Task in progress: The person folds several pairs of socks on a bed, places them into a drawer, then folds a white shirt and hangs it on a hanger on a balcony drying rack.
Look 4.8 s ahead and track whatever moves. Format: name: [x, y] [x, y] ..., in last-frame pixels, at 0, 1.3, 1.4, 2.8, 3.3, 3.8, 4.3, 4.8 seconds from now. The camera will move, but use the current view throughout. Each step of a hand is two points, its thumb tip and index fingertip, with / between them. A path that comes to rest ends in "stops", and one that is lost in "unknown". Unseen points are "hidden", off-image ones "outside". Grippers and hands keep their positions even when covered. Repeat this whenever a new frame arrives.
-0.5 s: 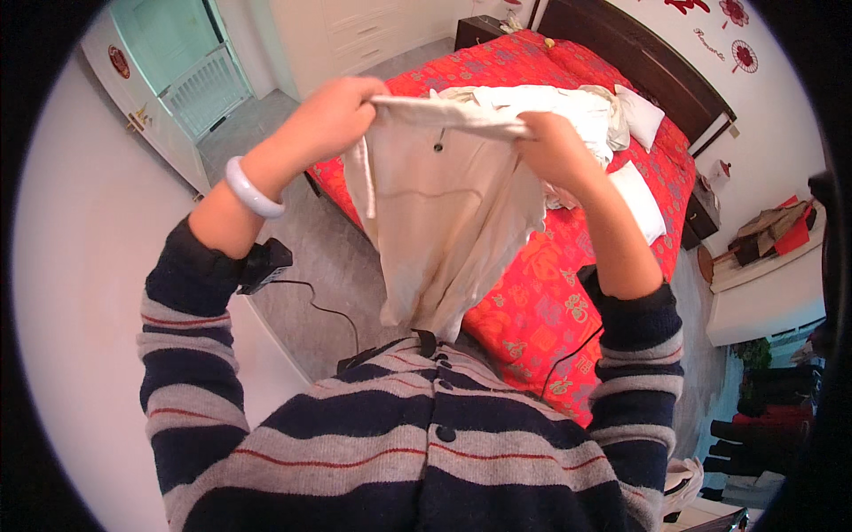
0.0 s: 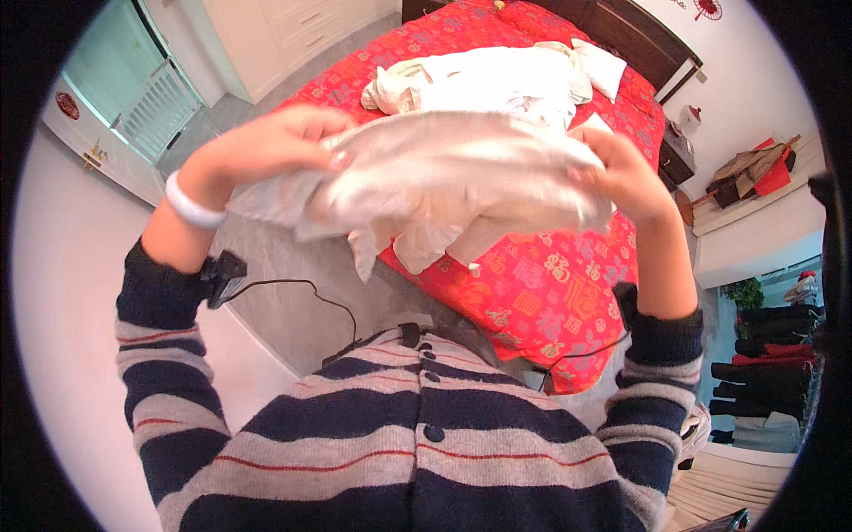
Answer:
white shirt: [429, 180] [446, 322] [450, 312] [748, 391] [690, 485] [711, 426] [760, 374] [766, 370]
left hand: [333, 170]/[350, 170] [334, 308]/[347, 300] [325, 296]/[339, 286] [698, 418]/[694, 414] [669, 442]/[657, 464] [723, 417]/[713, 427] [779, 353]/[772, 366] [767, 349]/[762, 348]
right hand: [568, 179]/[556, 165] [545, 342]/[534, 325] [565, 332]/[554, 314] [780, 412]/[794, 396] [710, 519]/[713, 521] [712, 425]/[708, 415] [744, 393]/[740, 384] [765, 379]/[764, 376]

